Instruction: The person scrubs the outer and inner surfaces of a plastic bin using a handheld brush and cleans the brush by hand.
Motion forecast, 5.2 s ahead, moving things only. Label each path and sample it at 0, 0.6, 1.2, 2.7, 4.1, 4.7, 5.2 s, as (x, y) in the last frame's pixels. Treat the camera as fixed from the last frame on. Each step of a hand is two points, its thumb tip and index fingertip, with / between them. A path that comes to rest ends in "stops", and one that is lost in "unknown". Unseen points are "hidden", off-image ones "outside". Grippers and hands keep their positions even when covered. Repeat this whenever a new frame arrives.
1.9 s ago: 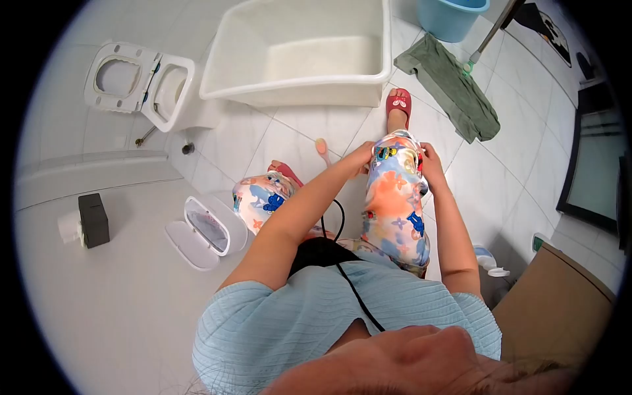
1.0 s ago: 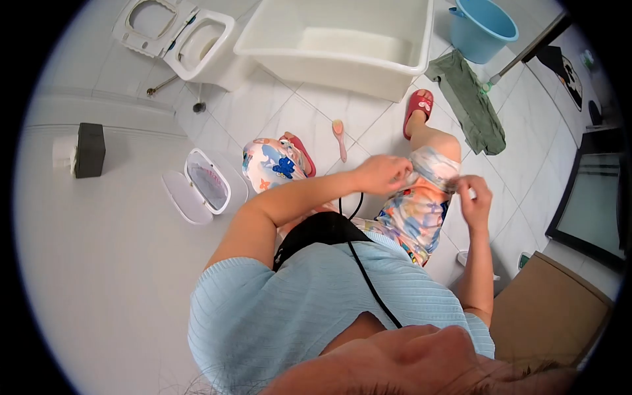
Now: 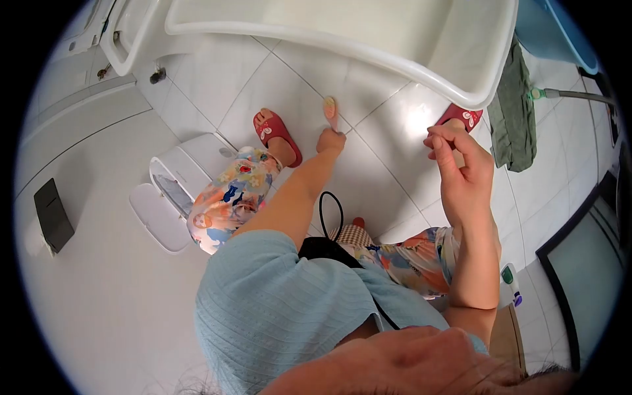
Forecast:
white plastic storage bin: (370, 30) (370, 30) (373, 6) (360, 139) (304, 78) (328, 22) outside
pink scrub brush: (332, 116) (425, 137) (495, 113) (395, 61) (472, 69) (537, 153) (496, 114)
mop with green cloth: (515, 114) (515, 114) (515, 114) (515, 114) (515, 114) (515, 114) (513, 100)
left hand: (341, 135)/(332, 137) (402, 183)/(401, 170) (301, 54)/(299, 41) (398, 82)/(338, 69) (349, 94)/(340, 75) (347, 97)/(343, 82) (348, 73)/(348, 57)
right hand: (435, 141)/(432, 133) (399, 162)/(388, 163) (489, 112)/(478, 108) (403, 113)/(406, 63) (500, 101)/(482, 68) (535, 149)/(528, 149) (495, 127)/(498, 116)

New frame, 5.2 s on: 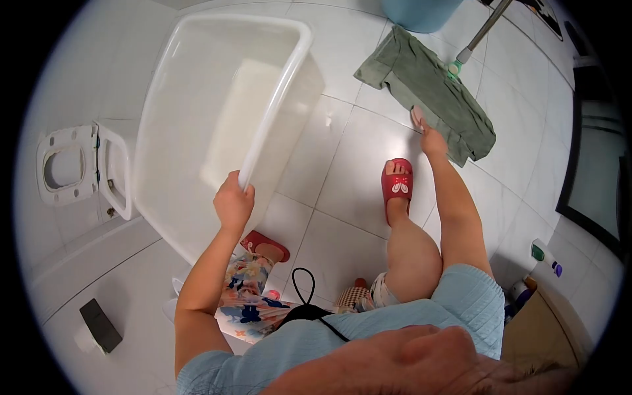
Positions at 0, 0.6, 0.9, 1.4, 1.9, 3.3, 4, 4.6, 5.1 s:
white plastic storage bin: (227, 128) (230, 123) (228, 117) (221, 118) (214, 143) (200, 156) (200, 161) (205, 215) (209, 232)
pink scrub brush: (420, 120) (486, 127) (457, 47) outside (404, 44) (413, 96) (403, 95) (444, 119) (359, 129)
blue bucket: (421, 12) (421, 12) (421, 12) outside (391, 27) (406, 107) stops
mop with green cloth: (431, 94) (450, 95) (443, 205) stops
left hand: (248, 186)/(240, 176) (248, 188)/(241, 177) (247, 188)/(240, 176) (244, 189)/(236, 176) (244, 187)/(236, 180) (218, 243)/(203, 228) (230, 243)/(219, 230) (228, 271)/(221, 257) (187, 289)/(182, 268)
right hand: (426, 133)/(423, 120) (485, 126)/(486, 124) (452, 63)/(451, 68) outside (433, 61)/(428, 50) (414, 99)/(425, 104) (411, 113)/(407, 104) (459, 149)/(458, 147) (387, 148)/(385, 149)

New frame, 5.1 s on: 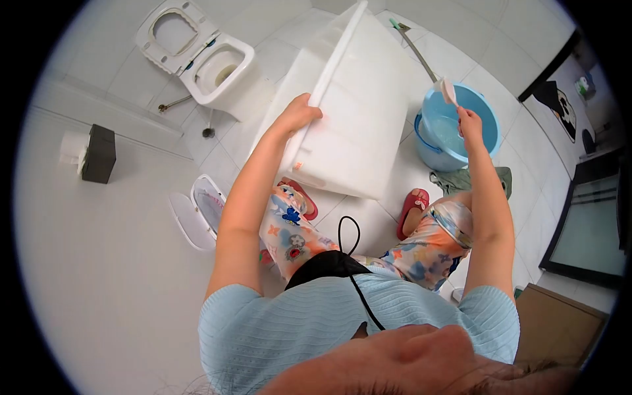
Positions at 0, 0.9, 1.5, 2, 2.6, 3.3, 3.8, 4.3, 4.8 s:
white plastic storage bin: (341, 109) (328, 103) (323, 109) (321, 109) (322, 112) (318, 102) stops
pink scrub brush: (450, 97) (352, 63) (338, 88) (314, 108) (371, 139) (358, 106) (327, 74) (333, 79) (305, 124)
left hand: (320, 114)/(319, 107) (315, 113)/(320, 98) (299, 116)/(298, 107) (289, 111)/(287, 112) (292, 111)/(284, 108) (296, 110)/(296, 109) (292, 120)/(291, 115) (282, 115)/(283, 111) (277, 110)/(280, 109)
right hand: (460, 107)/(456, 112) (362, 81)/(357, 67) (356, 110)/(345, 92) (329, 128)/(322, 113) (376, 156)/(375, 142) (367, 127)/(363, 109) (337, 94)/(331, 79) (340, 95)/(335, 83) (325, 148)/(313, 130)

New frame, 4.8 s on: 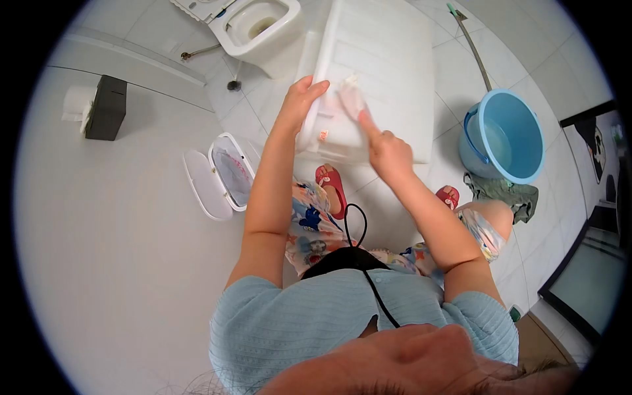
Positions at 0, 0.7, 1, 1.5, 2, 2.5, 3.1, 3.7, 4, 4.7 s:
white plastic storage bin: (367, 79) (367, 80) (365, 80) (356, 82) (358, 81) (365, 87) (374, 86) (380, 89) (379, 88) (377, 84)
pink scrub brush: (355, 105) (357, 91) (424, 97) (396, 90) (328, 89) (410, 115) (431, 124) (387, 120) (430, 114) (416, 108)
left hand: (326, 83)/(329, 81) (321, 85)/(324, 82) (318, 84)/(321, 80) (307, 85)/(311, 81) (308, 82)/(313, 82) (315, 84)/(321, 85) (324, 84)/(329, 85) (326, 82)/(329, 84) (338, 86)/(337, 86) (331, 97)/(333, 92)
right hand: (374, 138)/(364, 114) (376, 124)/(362, 97) (428, 116)/(423, 99) (416, 102)/(405, 91) (352, 101)/(336, 91) (424, 145)/(415, 125) (439, 155)/(434, 128) (404, 155)/(395, 126) (439, 142)/(434, 118) (430, 134)/(421, 114)

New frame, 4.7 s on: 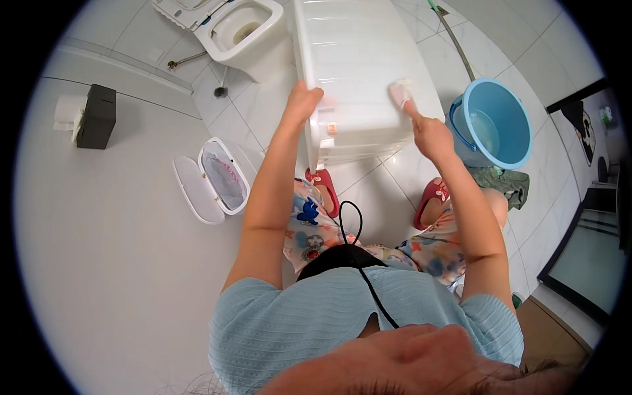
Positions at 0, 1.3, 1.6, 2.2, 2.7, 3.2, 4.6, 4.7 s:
white plastic storage bin: (363, 77) (355, 76) (355, 74) (351, 76) (361, 82) (360, 77) (372, 76) (386, 72)
pink scrub brush: (403, 99) (372, 100) (356, 92) (387, 97) (362, 119) (426, 103) (449, 119) (436, 127)
left hand: (320, 92)/(321, 88) (308, 77)/(311, 83) (308, 74)/(312, 79) (304, 78)/(309, 82) (312, 83)/(313, 86) (315, 89)/(313, 87) (317, 118)/(317, 109) (334, 99)/(331, 91)
right hand: (418, 122)/(409, 104) (408, 105)/(386, 102) (393, 86)/(364, 89) (419, 109)/(390, 106) (378, 147)/(363, 126) (429, 124)/(426, 106) (439, 136)/(447, 123) (424, 146)/(435, 131)

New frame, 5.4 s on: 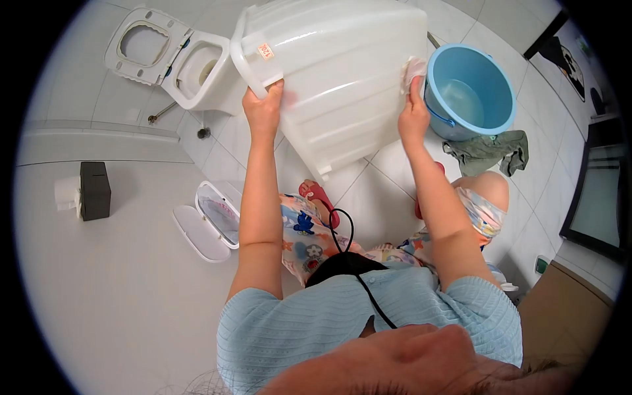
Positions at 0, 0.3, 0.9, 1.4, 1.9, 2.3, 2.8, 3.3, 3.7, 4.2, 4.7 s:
pink scrub brush: (415, 76) (437, 77) (330, 103) (318, 120) (350, 111) (356, 113) (325, 113) (365, 68) (352, 80) (387, 55) (355, 69)
left hand: (279, 82)/(276, 77) (268, 85)/(266, 81) (280, 96)/(275, 90) (296, 94)/(292, 87) (305, 98)/(303, 89) (302, 99)/(299, 91) (311, 99)/(313, 96) (300, 88)/(305, 91) (295, 90)/(302, 91) (283, 90)/(294, 91) (290, 96)/(296, 97)
right hand: (409, 101)/(415, 78) (431, 90)/(444, 78) (358, 128)/(338, 103) (340, 144)/(320, 124) (383, 118)/(353, 111) (393, 114)/(362, 115) (364, 113)/(331, 116) (403, 82)/(373, 69) (389, 91)/(358, 84) (402, 78)/(390, 59) (378, 91)/(356, 78)

